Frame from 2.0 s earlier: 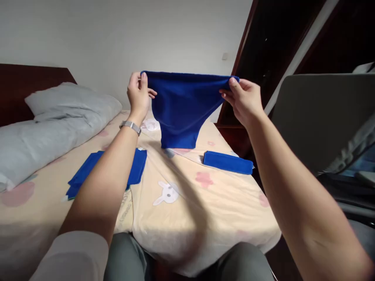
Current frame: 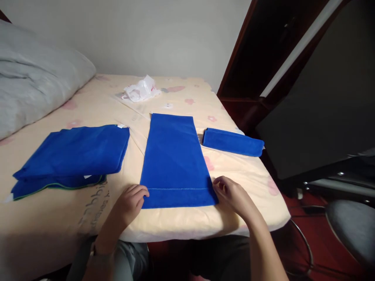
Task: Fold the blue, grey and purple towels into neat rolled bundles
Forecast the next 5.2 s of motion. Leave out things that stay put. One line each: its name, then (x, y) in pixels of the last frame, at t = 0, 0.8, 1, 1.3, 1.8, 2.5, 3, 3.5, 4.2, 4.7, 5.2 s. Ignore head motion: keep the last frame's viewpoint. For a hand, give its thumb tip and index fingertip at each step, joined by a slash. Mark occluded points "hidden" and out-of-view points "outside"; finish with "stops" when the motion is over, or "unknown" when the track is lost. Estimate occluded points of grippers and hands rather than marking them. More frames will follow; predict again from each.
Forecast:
blue towel: (176, 162) (174, 157) (174, 158) (174, 159) (174, 163) (173, 162) (173, 155) (172, 164) (172, 162) (171, 155) (173, 162)
left hand: (141, 195)/(148, 197) (142, 195)/(143, 190) (144, 187)/(144, 186) (142, 186)/(142, 187) (141, 192)/(138, 199) (140, 208)/(153, 195) (140, 183)/(141, 184) (139, 190)/(134, 199) (136, 199)/(145, 188) (142, 181)/(137, 173) (139, 187)/(138, 181)
right hand: (216, 187)/(216, 187) (208, 186)/(208, 190) (206, 194)/(207, 191) (211, 184)/(209, 186) (208, 189)/(211, 190) (208, 203)/(198, 192) (208, 176)/(207, 176) (206, 186)/(206, 185) (208, 188)/(204, 182) (204, 178)/(204, 176) (207, 182)/(211, 181)

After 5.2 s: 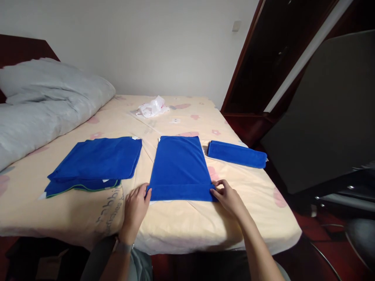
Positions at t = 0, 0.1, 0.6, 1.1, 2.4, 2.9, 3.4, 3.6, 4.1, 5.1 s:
blue towel: (181, 169) (181, 169) (181, 166) (181, 173) (184, 180) (182, 181) (182, 180) (182, 174) (182, 182) (184, 186)
left hand: (150, 190)/(150, 185) (149, 191)/(150, 185) (152, 191)/(157, 183) (152, 184)/(150, 177) (154, 189)/(151, 182) (150, 194)/(149, 187) (147, 201)/(157, 189) (152, 189)/(153, 181) (150, 188)/(149, 184) (151, 187)/(150, 190)
right hand: (213, 190)/(217, 188) (216, 190)/(217, 187) (211, 188)/(208, 183) (212, 185)/(211, 187) (214, 188)/(213, 183) (213, 194)/(212, 190) (212, 202)/(206, 189) (212, 185)/(210, 179) (216, 185)/(215, 181) (218, 184)/(217, 178)

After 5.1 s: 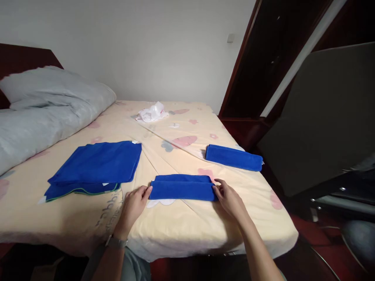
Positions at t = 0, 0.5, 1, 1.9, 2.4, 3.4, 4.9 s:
blue towel: (183, 188) (183, 185) (184, 191) (240, 152) (236, 158) stops
left hand: (151, 190)/(150, 193) (152, 189)/(154, 186) (156, 190)/(154, 195) (206, 149)/(203, 146) (206, 156)/(205, 155) (122, 174)/(122, 176) unknown
right hand: (216, 187)/(215, 181) (212, 188)/(210, 181) (211, 188)/(213, 190) (276, 158)/(279, 156) (266, 163)/(268, 163) (198, 175)/(196, 177) unknown

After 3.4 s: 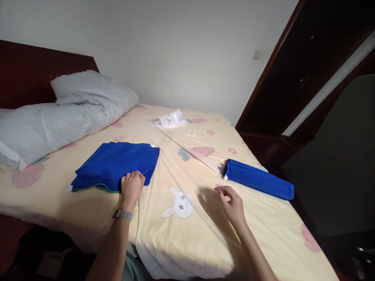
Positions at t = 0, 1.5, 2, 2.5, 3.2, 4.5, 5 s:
blue towel: (119, 163) hidden hidden (185, 151) (201, 159) (198, 190) (197, 191)

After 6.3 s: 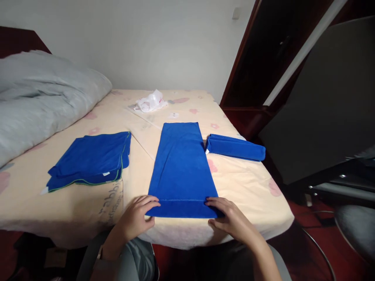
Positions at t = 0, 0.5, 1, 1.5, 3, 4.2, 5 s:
blue towel: (182, 170) (181, 162) (181, 165) (180, 166) (180, 155) (180, 156) (182, 159)
left hand: (150, 214)/(161, 206) (152, 191)/(152, 190) (149, 192)/(148, 191) (150, 193)/(147, 196) (152, 176)/(152, 173) (151, 176)/(149, 176) (154, 190)/(162, 184)
right hand: (212, 217)/(205, 204) (215, 192)/(215, 188) (218, 191)/(219, 184) (214, 192)/(212, 190) (210, 177)/(210, 182) (208, 172)/(213, 177) (218, 191)/(210, 183)

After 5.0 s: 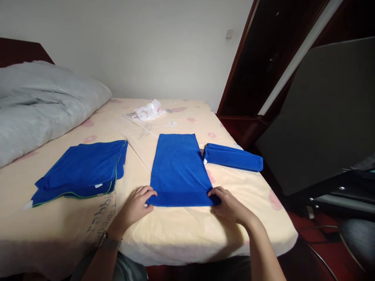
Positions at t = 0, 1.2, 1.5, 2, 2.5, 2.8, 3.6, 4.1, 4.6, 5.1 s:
left hand: (149, 204)/(158, 197) (151, 189)/(146, 190) (152, 188)/(147, 195) (147, 189)/(145, 192) (145, 196)/(151, 188) (150, 183)/(149, 181) (150, 182)/(145, 190) (144, 184)/(141, 187) (147, 191)/(153, 186) (148, 182)/(145, 191)
right hand: (218, 206)/(209, 196) (208, 186)/(210, 186) (208, 185)/(207, 187) (211, 190)/(211, 190) (209, 191)/(206, 187) (208, 178)/(206, 179) (207, 178)/(208, 183) (211, 185)/(213, 188) (210, 185)/(208, 180) (208, 181)/(212, 190)

